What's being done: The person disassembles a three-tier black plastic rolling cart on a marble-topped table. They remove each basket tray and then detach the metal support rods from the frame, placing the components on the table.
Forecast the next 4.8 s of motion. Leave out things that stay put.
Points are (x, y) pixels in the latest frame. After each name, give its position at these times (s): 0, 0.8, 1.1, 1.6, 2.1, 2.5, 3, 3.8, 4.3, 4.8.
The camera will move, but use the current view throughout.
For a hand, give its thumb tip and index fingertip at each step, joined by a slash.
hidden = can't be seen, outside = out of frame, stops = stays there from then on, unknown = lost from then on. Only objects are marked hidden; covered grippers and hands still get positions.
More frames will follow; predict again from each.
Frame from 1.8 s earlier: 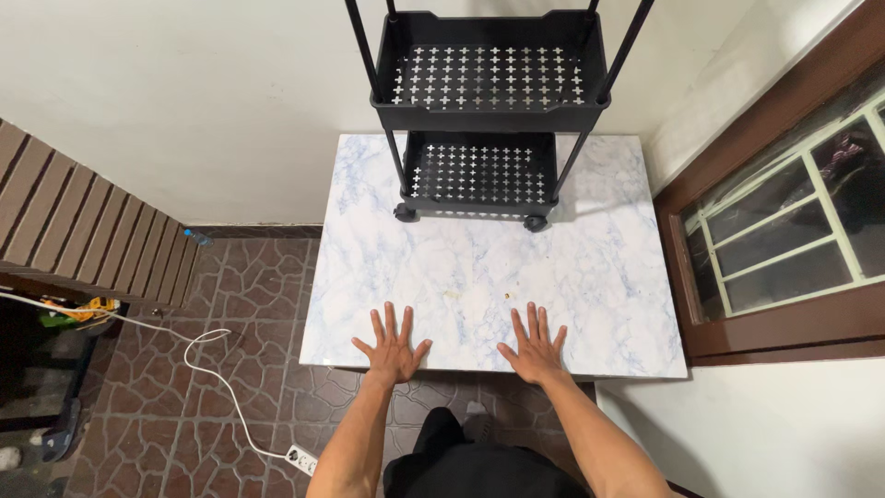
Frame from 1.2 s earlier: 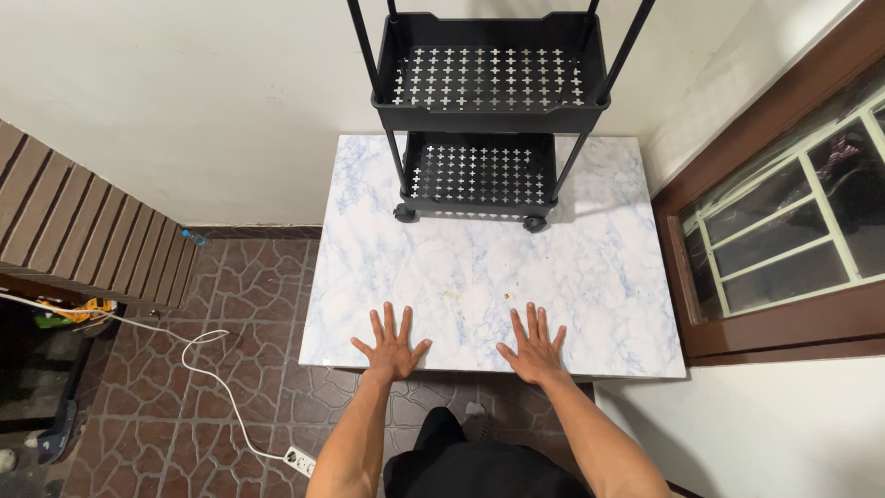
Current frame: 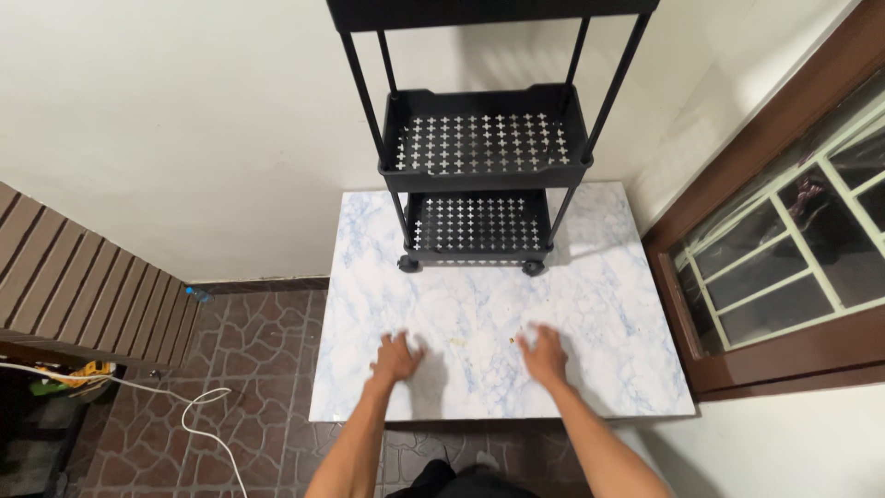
black plastic tiered rolling cart: (484, 104) (484, 104) (484, 104) (484, 104) (484, 104) (484, 104) (484, 104) (498, 59) (498, 58) (463, 76)
left hand: (424, 350)/(406, 329) (391, 166)/(375, 146) (344, 60)/(315, 36) outside outside outside outside (363, 5)/outside outside (297, 83)/(258, 64)
right hand: (517, 336)/(531, 323) (572, 135)/(591, 120) outside outside outside outside outside (631, 63)/(607, 60) (637, 74)/(610, 94) (598, 43)/(582, 65)

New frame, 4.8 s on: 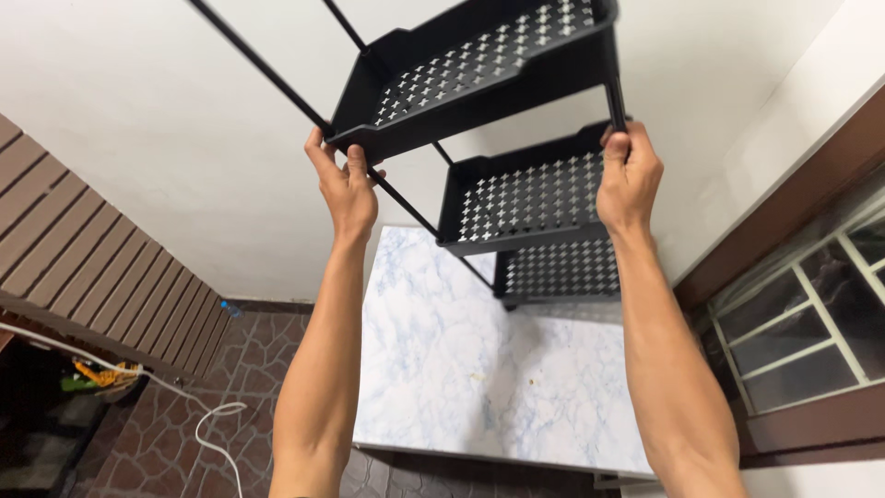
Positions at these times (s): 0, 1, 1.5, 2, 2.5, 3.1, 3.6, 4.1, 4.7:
black plastic tiered rolling cart: (498, 138) (455, 248) (489, 285) (501, 292) (508, 296) (497, 301) (497, 294) (510, 293) (501, 291)
left hand: (354, 142)/(323, 124) (371, 311)/(366, 304) (414, 354)/(399, 354) (425, 349)/(438, 348) (431, 352)/(428, 350) (255, 281)/(229, 277) (271, 280)/(255, 265) (270, 281)/(259, 268) (262, 280)/(271, 289)
right hand: (617, 130)/(605, 143) (452, 245)/(458, 238) (467, 293)/(475, 290) (475, 302)/(484, 300) (479, 306)/(487, 300) (558, 243)/(576, 223) (578, 239)/(592, 218) (478, 219)/(485, 208) (289, 315)/(300, 307)

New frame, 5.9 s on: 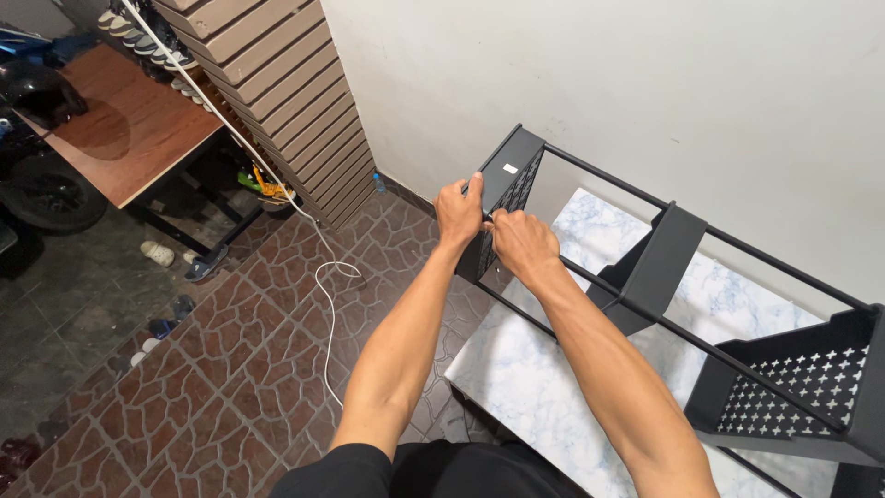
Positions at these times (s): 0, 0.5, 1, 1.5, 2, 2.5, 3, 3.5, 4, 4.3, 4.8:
black plastic tiered rolling cart: (698, 325) (697, 326) (697, 328) (701, 330) (699, 331) (700, 330) (700, 330) (699, 329) (700, 323) (698, 322) (715, 333)
left hand: (478, 174)/(471, 190) (477, 172)/(468, 184) (476, 170)/(467, 188) (476, 173)/(467, 188) (475, 172)/(469, 194) (474, 171)/(471, 193) (473, 169)/(469, 191) (476, 168)/(468, 193) (476, 172)/(469, 187) (471, 172)/(464, 191) (486, 218)/(457, 203)
right hand: (487, 224)/(504, 229) (489, 223)/(505, 227) (486, 224)/(507, 229) (484, 224)/(501, 216) (481, 223)/(499, 226) (481, 221)/(499, 227) (478, 224)/(498, 230) (476, 224)/(497, 227) (488, 230)/(508, 228) (522, 247)/(546, 243) (648, 303)/(669, 304)

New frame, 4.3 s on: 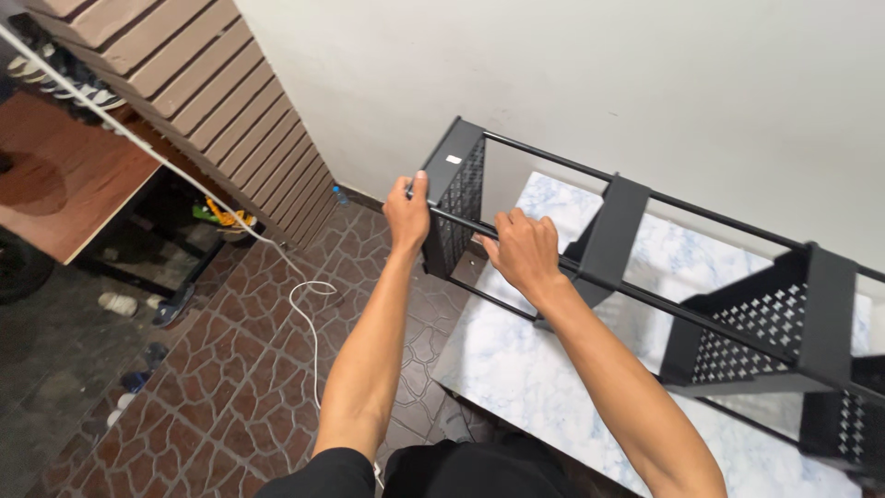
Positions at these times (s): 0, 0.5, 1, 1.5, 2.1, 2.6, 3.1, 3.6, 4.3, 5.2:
black plastic tiered rolling cart: (657, 288) (672, 296) (682, 303) (685, 297) (681, 301) (678, 311) (680, 311) (674, 310) (664, 314) (658, 323)
left hand: (420, 172)/(417, 191) (440, 215)/(409, 205) (569, 293)/(562, 266) (582, 275)/(578, 268) (610, 205)/(606, 177) (607, 224)/(607, 186) (602, 243)/(612, 206) (600, 252)/(608, 218) (547, 238)/(550, 219) (419, 249)/(422, 264)
right hand: (480, 240)/(502, 233) (605, 277)/(624, 275) (749, 378)/(832, 398) (749, 357)/(833, 370) (779, 308)/(864, 308) (777, 303)/(846, 300) (778, 296)/(838, 296) (767, 289)/(815, 290) (700, 258)/(722, 248) (438, 293)/(449, 289)

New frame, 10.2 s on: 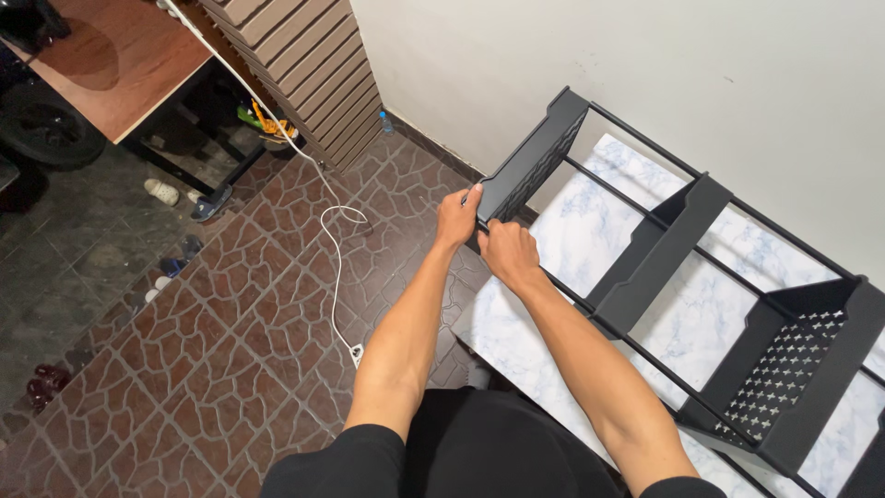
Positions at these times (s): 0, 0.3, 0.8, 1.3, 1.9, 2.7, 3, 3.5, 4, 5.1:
black plastic tiered rolling cart: (714, 311) (710, 304) (746, 306) (769, 318) (791, 336) (841, 327) (846, 276) (837, 250) (845, 261) (810, 283)
left hand: (478, 186)/(474, 205) (471, 182)/(470, 195) (474, 198)/(461, 189) (531, 251)/(522, 233) (578, 259)/(607, 249) (650, 166)/(701, 143) (691, 132)/(725, 101) (689, 214)/(672, 205) (692, 221)/(681, 215) (511, 105)/(505, 102)
right hand: (478, 235)/(493, 233) (498, 243)/(511, 239) (566, 275)/(586, 263) (649, 333)/(675, 324) (700, 332)/(711, 325) (818, 242)/(814, 238) (847, 198)/(834, 206) (856, 173)/(845, 182) (852, 173)/(834, 186) (669, 143)/(669, 132)

